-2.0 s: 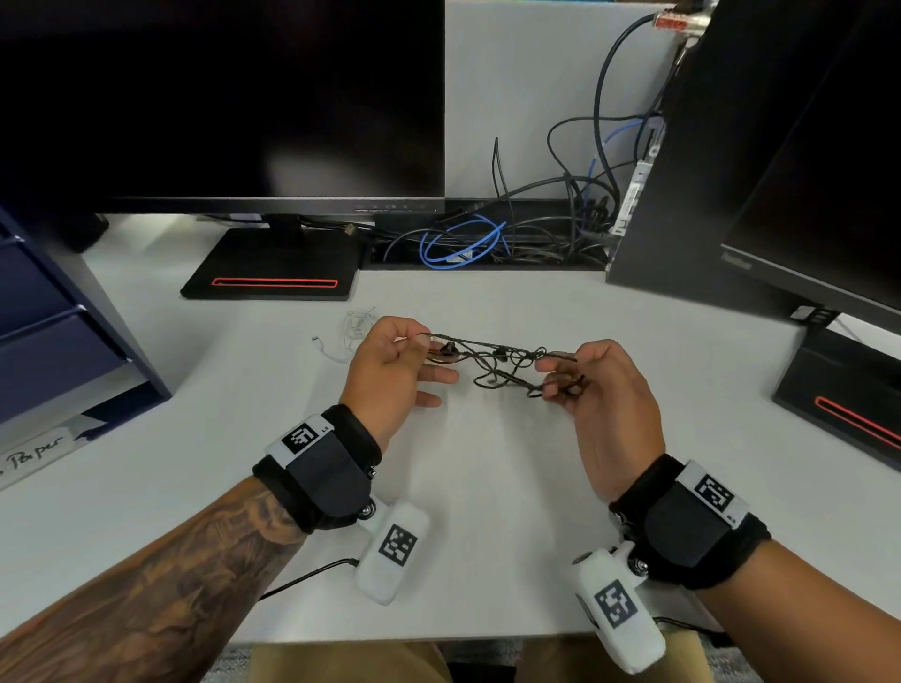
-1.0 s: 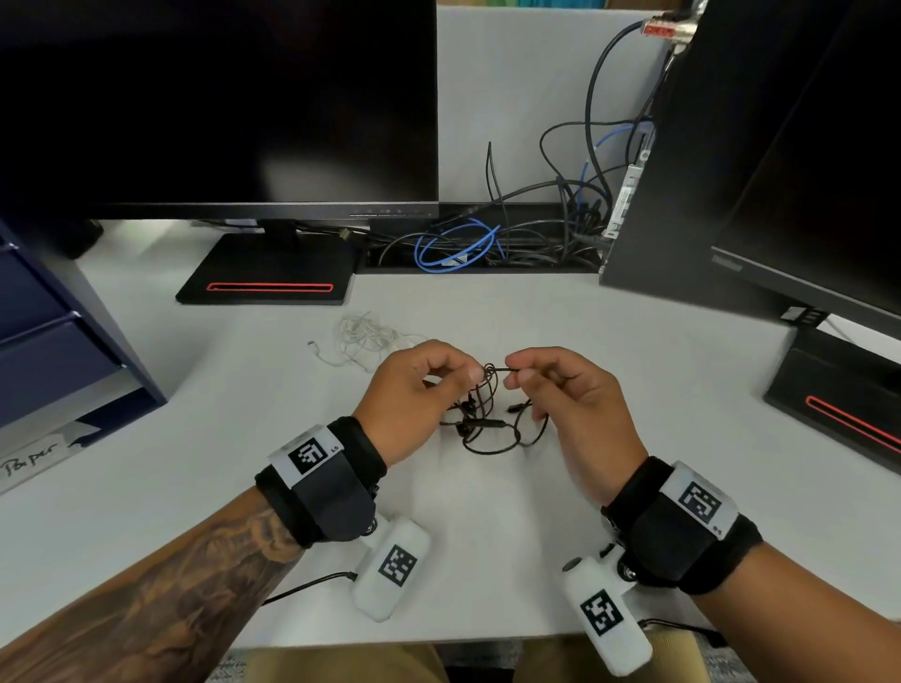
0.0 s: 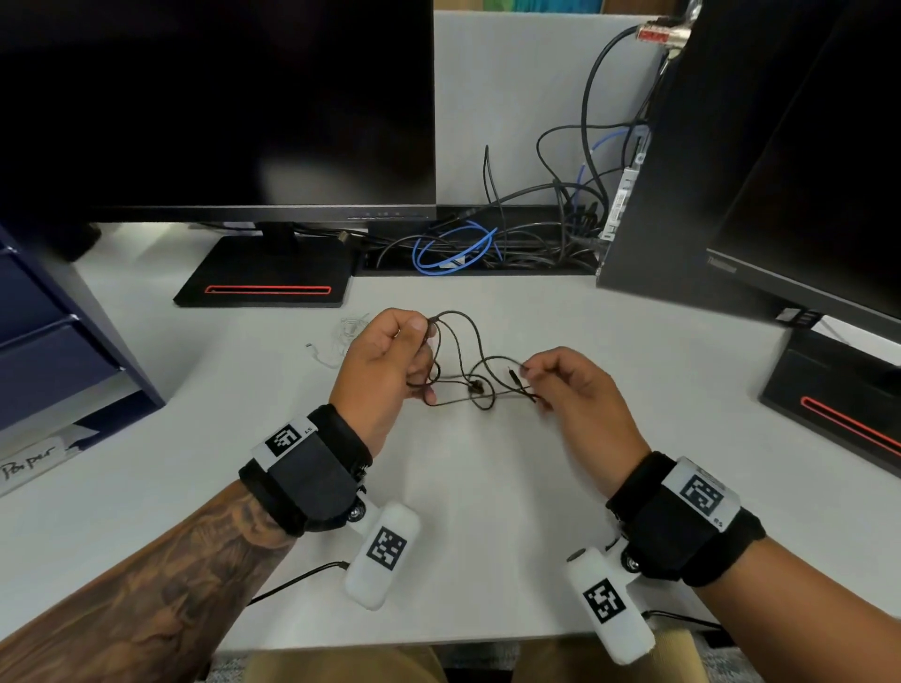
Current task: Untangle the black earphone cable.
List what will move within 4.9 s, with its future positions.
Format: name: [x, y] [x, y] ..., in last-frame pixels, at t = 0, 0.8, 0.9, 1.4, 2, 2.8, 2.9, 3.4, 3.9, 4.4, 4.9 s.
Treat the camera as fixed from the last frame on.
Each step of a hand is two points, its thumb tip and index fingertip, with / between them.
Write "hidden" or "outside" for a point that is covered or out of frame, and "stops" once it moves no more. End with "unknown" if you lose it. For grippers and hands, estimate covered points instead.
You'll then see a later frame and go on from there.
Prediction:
black earphone cable: [470, 376] [472, 365] [464, 379] [492, 367] [489, 392] [506, 422] [505, 422] [503, 424] [515, 424] [504, 427] [505, 429]
left hand: [418, 323]/[431, 339] [382, 304]/[399, 315] [380, 305]/[397, 319] [402, 324]/[415, 335] [450, 342]/[464, 363] [485, 376]/[483, 376] [489, 372]/[485, 374] [447, 356]/[449, 361] [474, 358]/[475, 362] [485, 375]/[483, 380] [471, 361]/[471, 382]
right hand: [528, 373]/[524, 379] [557, 369]/[548, 360] [567, 369]/[571, 358] [580, 348]/[615, 304] [542, 346]/[545, 329] [511, 379]/[502, 374] [507, 382]/[498, 376] [531, 389]/[508, 380] [524, 366]/[518, 383] [506, 388]/[507, 371] [507, 388]/[493, 378]

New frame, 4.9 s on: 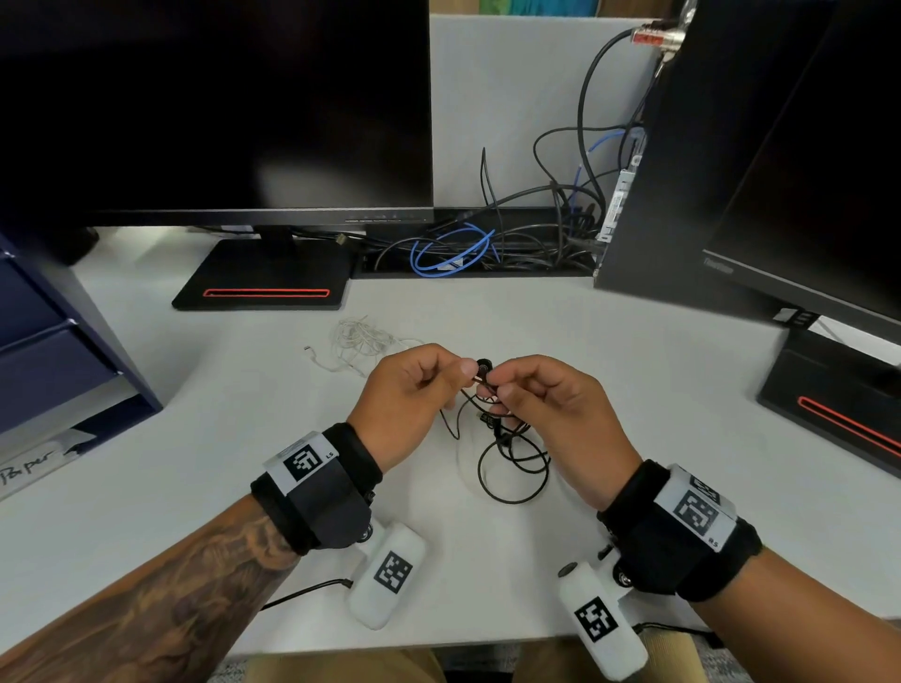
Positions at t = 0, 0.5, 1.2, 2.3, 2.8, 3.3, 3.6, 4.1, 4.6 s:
black earphone cable: [503, 431] [503, 441] [503, 441] [496, 442] [495, 439] [491, 439] [492, 441] [492, 437] [481, 440]
left hand: [469, 363]/[469, 384] [474, 365]/[484, 381] [460, 352]/[461, 399] [467, 383]/[472, 364] [463, 377]/[479, 364] [471, 392]/[484, 378] [468, 392]/[481, 380] [459, 380]/[464, 370] [465, 373]/[466, 364]
right hand: [505, 390]/[491, 380] [493, 394]/[488, 368] [499, 386]/[489, 364] [502, 393]/[503, 379] [493, 400]/[504, 379] [498, 392]/[505, 380] [509, 383]/[493, 368] [535, 374]/[526, 354] [487, 409]/[485, 396]

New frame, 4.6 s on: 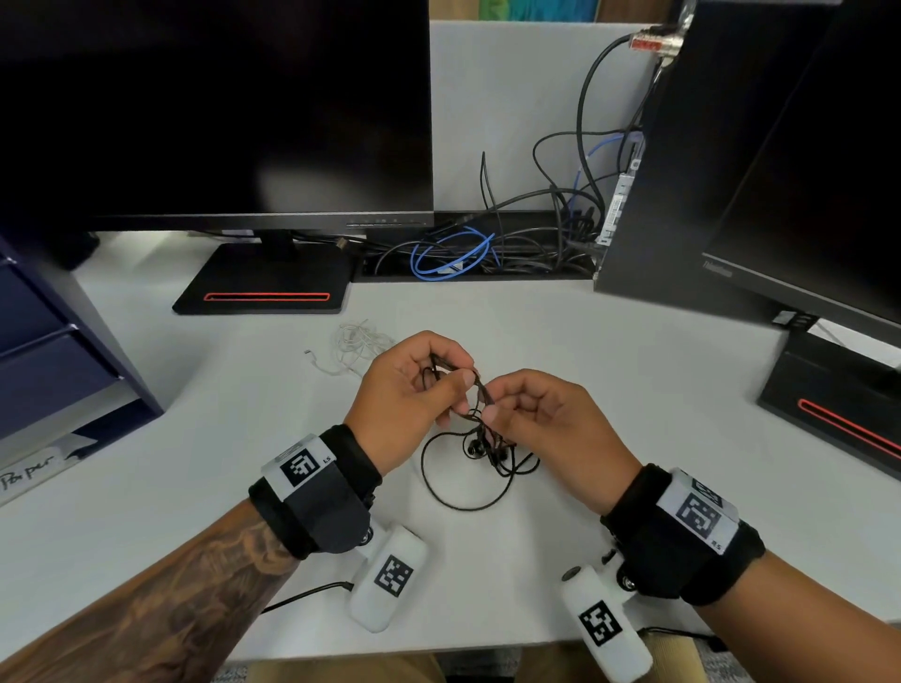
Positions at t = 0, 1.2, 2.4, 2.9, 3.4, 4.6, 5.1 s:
black earphone cable: [481, 444] [496, 431] [492, 419] [492, 420] [490, 414] [483, 417] [474, 396]
left hand: [465, 376]/[466, 368] [479, 392]/[485, 395] [468, 379]/[473, 387] [465, 374]/[469, 382] [463, 372]/[469, 383] [464, 399]/[468, 411] [411, 349]/[428, 358]
right hand: [487, 412]/[485, 399] [513, 402]/[500, 370] [501, 404]/[503, 377] [510, 411]/[516, 379] [510, 397]/[510, 368] [522, 380]/[510, 363] [523, 371]/[512, 358]

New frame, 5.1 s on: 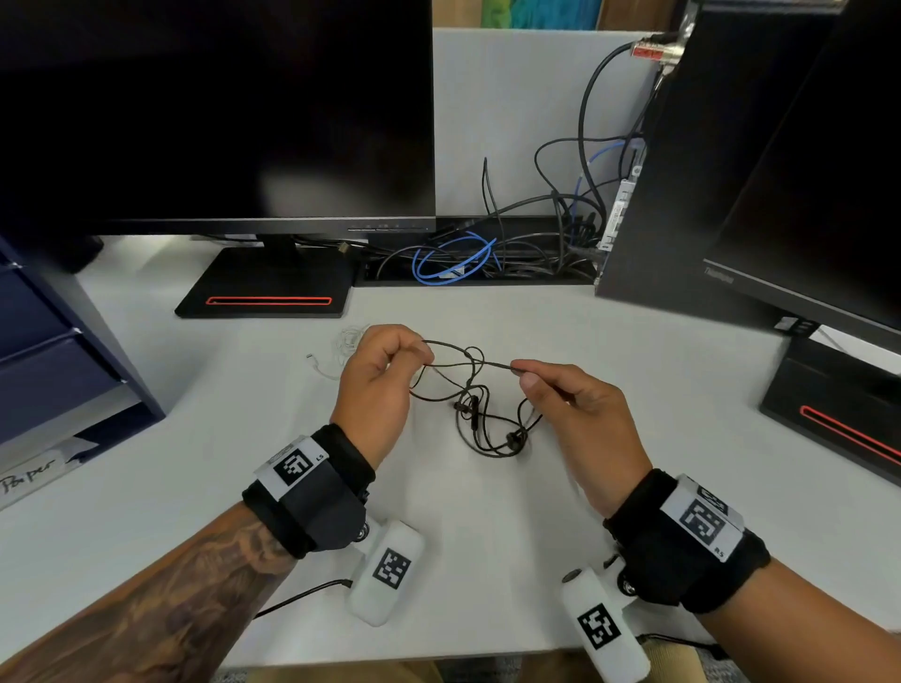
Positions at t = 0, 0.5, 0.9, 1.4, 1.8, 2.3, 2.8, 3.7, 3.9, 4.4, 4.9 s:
black earphone cable: [476, 401] [480, 397] [481, 397] [484, 396] [484, 420] [495, 409] [493, 425] [444, 405] [457, 418] [479, 424] [490, 436]
left hand: [413, 354]/[430, 363] [412, 347]/[408, 386] [411, 374]/[409, 365] [491, 409]/[495, 342] [479, 393]/[489, 387] [476, 375]/[499, 355] [471, 380]/[492, 360] [375, 350]/[379, 352] [476, 342]/[461, 287] [376, 257]/[389, 258] [503, 421]/[496, 405]
right hand: [525, 376]/[514, 363] [588, 348]/[577, 340] [594, 352]/[580, 332] [531, 368]/[512, 353] [563, 337]/[563, 300] [540, 340]/[541, 348] [496, 384]/[492, 382] [647, 282]/[634, 280] [551, 309]/[535, 308] [574, 294]/[565, 321] [585, 275]/[560, 302]

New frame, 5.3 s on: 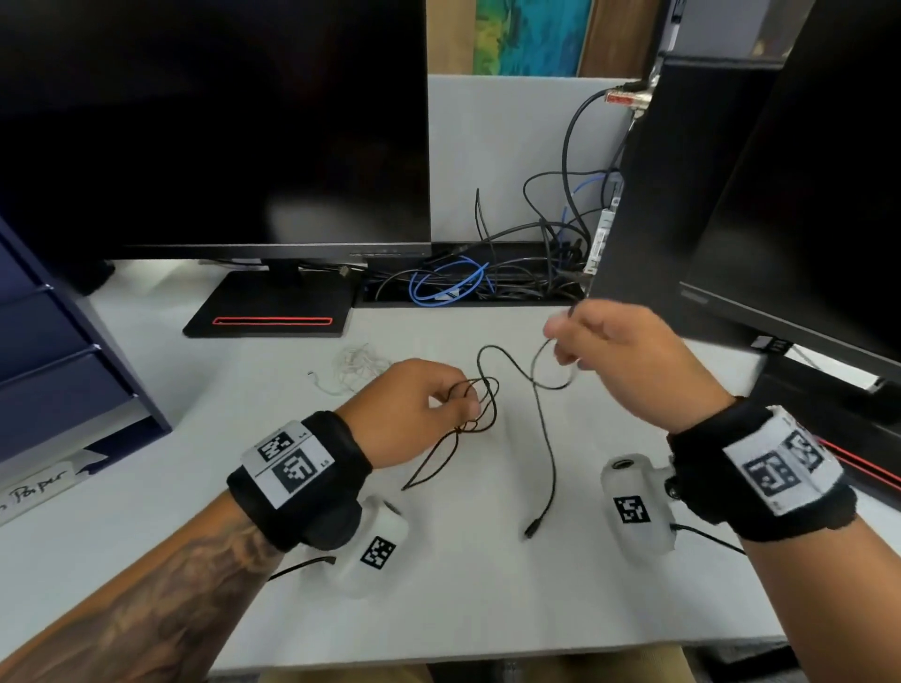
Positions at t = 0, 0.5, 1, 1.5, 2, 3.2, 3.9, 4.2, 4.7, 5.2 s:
black earphone cable: [487, 401] [476, 424] [445, 345] [449, 392] [480, 312] [530, 459] [479, 394] [488, 365] [435, 377] [459, 325]
left hand: [478, 403]/[470, 422] [479, 388]/[484, 400] [341, 288]/[357, 310] [422, 312]/[431, 329] [408, 322]/[399, 338] [475, 355]/[487, 364] [476, 338]/[514, 342] [481, 309]/[507, 299] [438, 318]/[460, 313] [457, 295]/[478, 333]
right hand: [552, 317]/[556, 348] [495, 373]/[471, 360] [592, 357]/[581, 376] [470, 394]/[474, 337] [550, 308]/[547, 325] [494, 356]/[484, 354] [511, 343]/[492, 349] [456, 404]/[451, 437] [442, 430]/[450, 449] [480, 287]/[464, 285]

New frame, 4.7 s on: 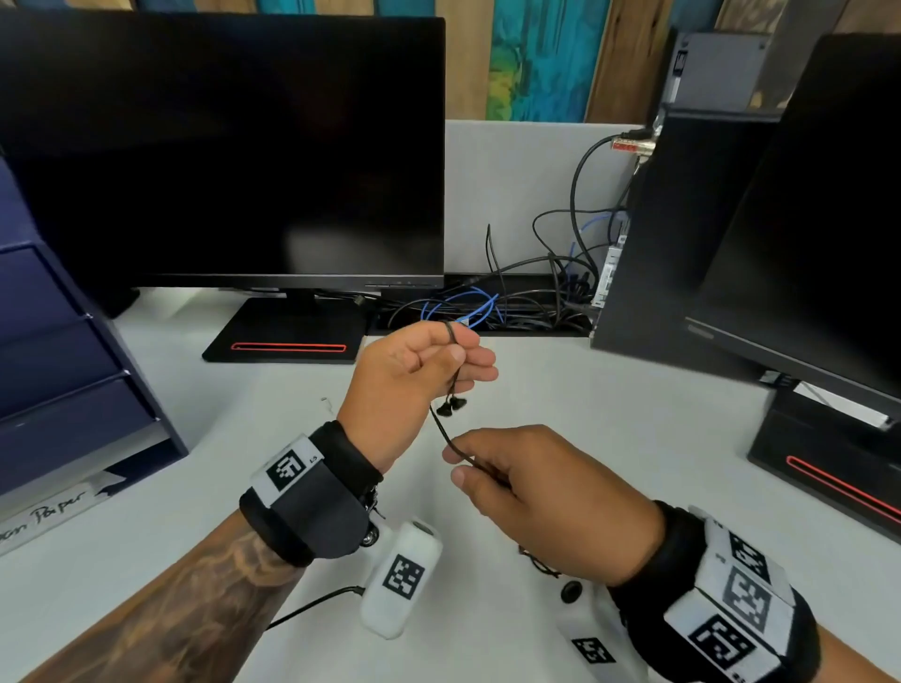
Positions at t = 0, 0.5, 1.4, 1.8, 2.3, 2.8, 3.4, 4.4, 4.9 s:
black earphone cable: [449, 408] [473, 358] [442, 289] [471, 337] [483, 318] [468, 302] [478, 335] [469, 323] [462, 300]
left hand: [452, 351]/[474, 347] [470, 329]/[490, 366] [452, 223]/[483, 226] [483, 300]/[492, 341] [491, 288]/[504, 320] [456, 225]/[488, 229] [487, 293]/[503, 343] [485, 276]/[496, 336] [466, 251]/[498, 260]
right hand: [456, 462]/[462, 480] [493, 322]/[478, 320] [446, 396]/[434, 407] [499, 320]/[488, 324] [518, 258]/[517, 255] [466, 354]/[447, 357] [509, 292]/[505, 302] [515, 270]/[509, 277] [435, 396]/[443, 417]

